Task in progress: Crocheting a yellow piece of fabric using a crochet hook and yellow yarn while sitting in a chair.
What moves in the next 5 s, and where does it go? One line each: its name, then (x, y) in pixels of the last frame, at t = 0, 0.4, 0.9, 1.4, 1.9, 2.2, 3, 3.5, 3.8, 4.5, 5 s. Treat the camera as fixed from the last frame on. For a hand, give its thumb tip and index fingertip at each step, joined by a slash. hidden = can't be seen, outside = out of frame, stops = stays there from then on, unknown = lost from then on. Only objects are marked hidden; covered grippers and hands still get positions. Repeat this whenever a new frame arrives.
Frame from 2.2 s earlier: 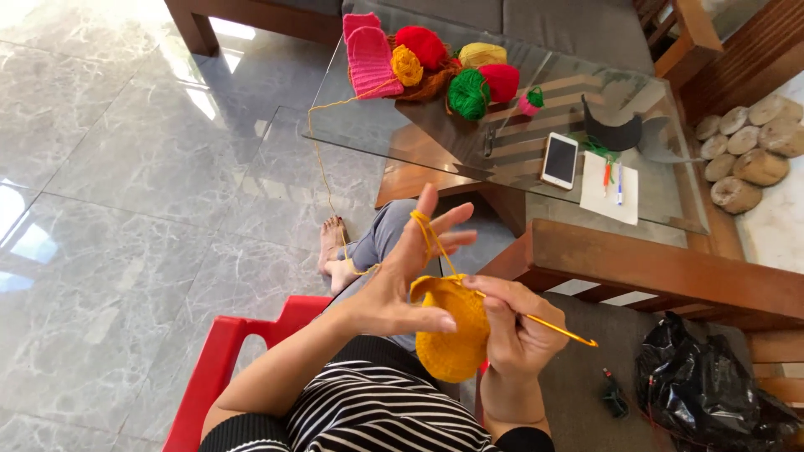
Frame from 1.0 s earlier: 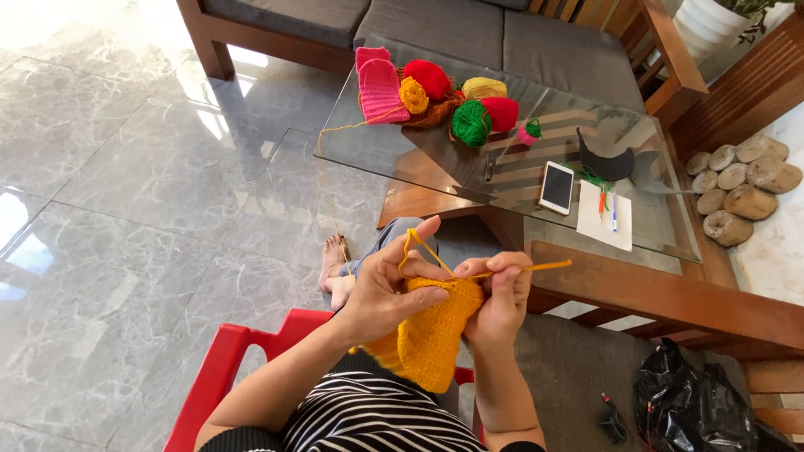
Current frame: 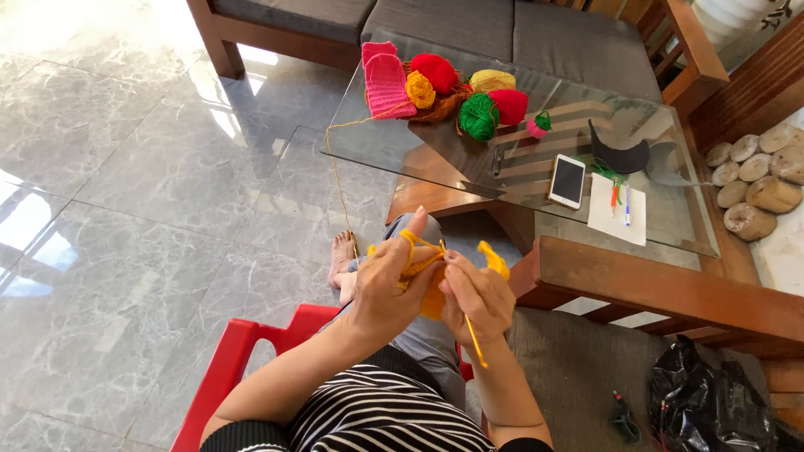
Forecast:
yellow crocheted fabric piece: (435, 289) (424, 329) (426, 335) (429, 308) (407, 326) (416, 335) (420, 323) (419, 334) (425, 327) (438, 332) (415, 344)
orange crochet hook: (464, 305) (518, 315) (517, 305) (509, 286) (519, 283) (517, 292) (520, 306) (521, 325) (518, 333) (520, 336) (519, 344)
left hand: (441, 261)/(432, 226) (444, 294)/(438, 212) (451, 295)/(445, 222) (449, 285)/(428, 207) (440, 293)/(451, 234) (443, 292)/(448, 233) (440, 284)/(439, 222) (445, 301)/(450, 236) (453, 290)/(455, 269) (449, 289)/(451, 238) (441, 294)/(447, 248)
right hand: (441, 281)/(444, 270) (495, 305)/(483, 291) (493, 293)/(483, 289) (477, 274)/(470, 263) (520, 280)/(503, 284) (504, 288)/(488, 285) (493, 297)/(482, 283) (497, 316)/(483, 301) (494, 323)/(485, 306) (498, 313)/(490, 309) (493, 331)/(488, 315)

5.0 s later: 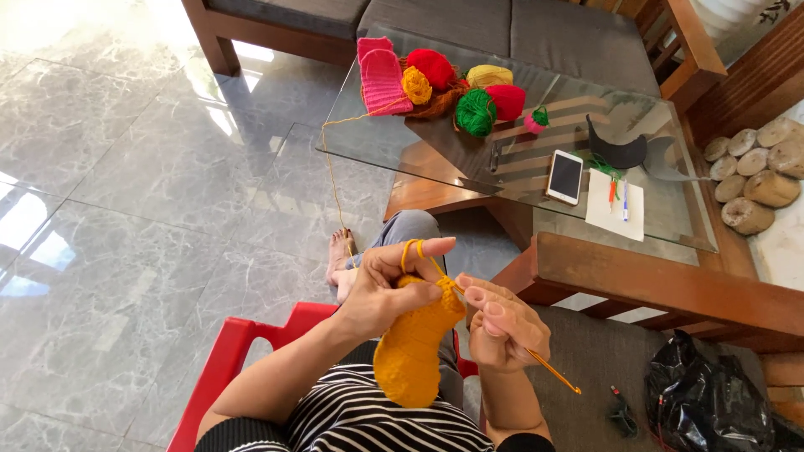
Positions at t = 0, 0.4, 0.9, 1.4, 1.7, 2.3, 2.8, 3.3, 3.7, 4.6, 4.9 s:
yellow crocheted fabric piece: (413, 343) (402, 345) (430, 327) (455, 338) (462, 332) (444, 319) (436, 326) (439, 313) (439, 290) (432, 331) (447, 320)
orange crochet hook: (519, 342) (537, 321) (512, 282) (520, 279) (542, 304) (487, 312) (521, 267) (529, 295) (466, 310) (522, 288) (539, 288)
left hand: (439, 291)/(445, 245) (436, 307)/(448, 286) (450, 292)/(458, 251) (405, 293)/(419, 191) (440, 291)/(431, 206) (453, 288)/(433, 204) (446, 292)/(444, 221) (435, 284)/(437, 222) (437, 256)/(435, 224) (450, 296)/(453, 242) (435, 263)/(447, 251)
right hand: (492, 329)/(487, 312) (526, 319)/(511, 310) (493, 275)/(481, 269) (505, 271)/(490, 276) (516, 293)/(505, 289) (465, 286)/(462, 278) (526, 268)/(504, 265) (511, 285)/(495, 280) (448, 288)/(451, 281) (513, 288)/(494, 280) (526, 282)/(507, 277)

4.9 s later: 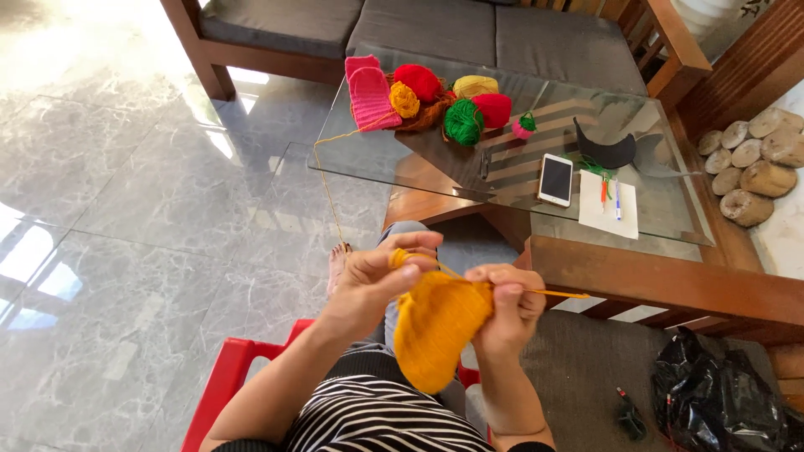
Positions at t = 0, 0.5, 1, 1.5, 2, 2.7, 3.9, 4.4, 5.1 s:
yellow crocheted fabric piece: (437, 328) (436, 337) (437, 324) (434, 326) (430, 342) (427, 327) (416, 333) (431, 316) (418, 331)
orange crochet hook: (525, 291) (531, 316) (514, 297) (531, 294) (513, 294) (499, 303) (489, 289) (502, 289) (509, 277)
left hand: (420, 272)/(431, 260) (465, 294)/(425, 204) (461, 287)/(421, 201) (445, 290)/(421, 209) (452, 300)/(444, 225) (442, 296)/(424, 218) (456, 300)/(436, 225) (435, 298)/(440, 231) (425, 297)/(429, 235)
right hand: (512, 286)/(495, 282) (503, 304)/(496, 294) (494, 284)/(483, 273) (527, 288)/(505, 286) (508, 294)/(492, 288) (484, 302)/(473, 285) (480, 282)/(465, 278) (488, 282)/(477, 273) (514, 277)/(496, 274)

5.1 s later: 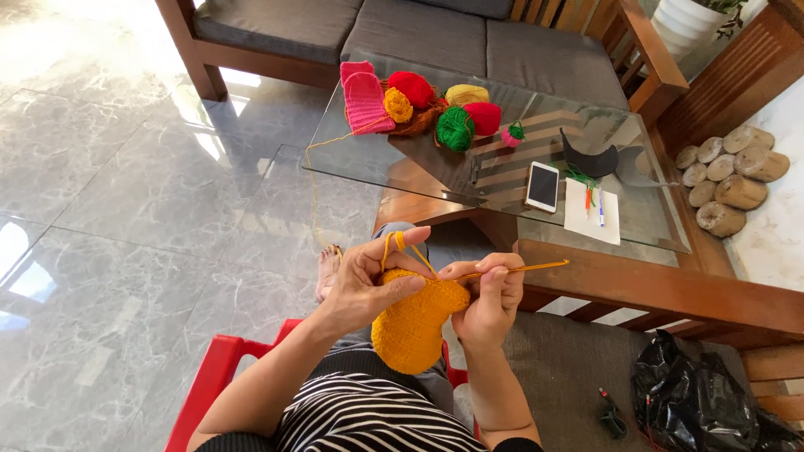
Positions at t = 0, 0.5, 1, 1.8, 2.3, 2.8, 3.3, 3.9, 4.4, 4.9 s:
yellow crocheted fabric piece: (415, 321) (432, 301) (416, 326) (416, 334) (423, 337) (412, 327) (408, 326) (398, 336) (422, 334) (402, 329)
orange crochet hook: (502, 271) (486, 323) (500, 309) (486, 306) (510, 318) (491, 305) (489, 291) (505, 288) (477, 298) (492, 303)
left hand: (422, 287)/(427, 228) (423, 274)/(428, 244) (427, 284)/(424, 224) (442, 285)/(443, 241) (451, 322)/(407, 200) (444, 294)/(403, 198) (434, 290)/(401, 203) (429, 303)/(430, 220) (441, 289)/(418, 219) (431, 288)/(404, 203)
right hand: (507, 270)/(490, 268) (458, 299)/(455, 286) (489, 307)/(476, 292) (461, 286)/(460, 283) (487, 305)/(474, 292) (462, 287)/(458, 275) (471, 285)/(461, 276) (513, 287)/(491, 289) (445, 275)/(446, 270) (476, 300)/(466, 284)

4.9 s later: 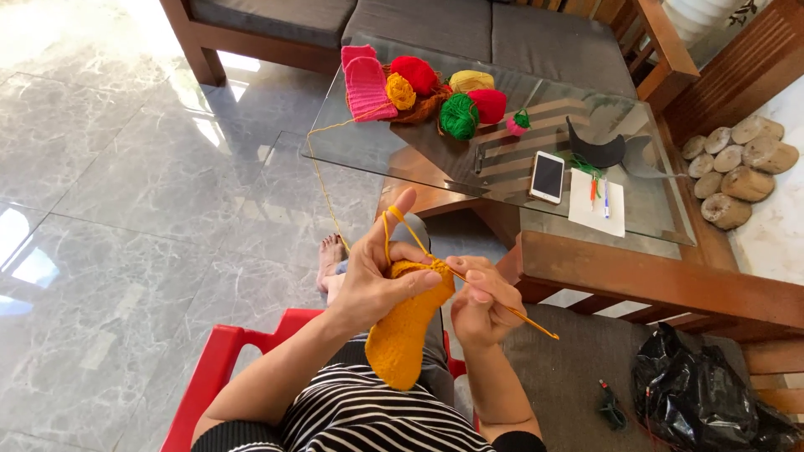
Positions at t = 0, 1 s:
yellow crocheted fabric piece: (404, 324) (384, 335)
left hand: (435, 282)/(407, 195) (417, 305)/(445, 250)
right hand: (481, 296)/(470, 279) (514, 292)/(488, 295)

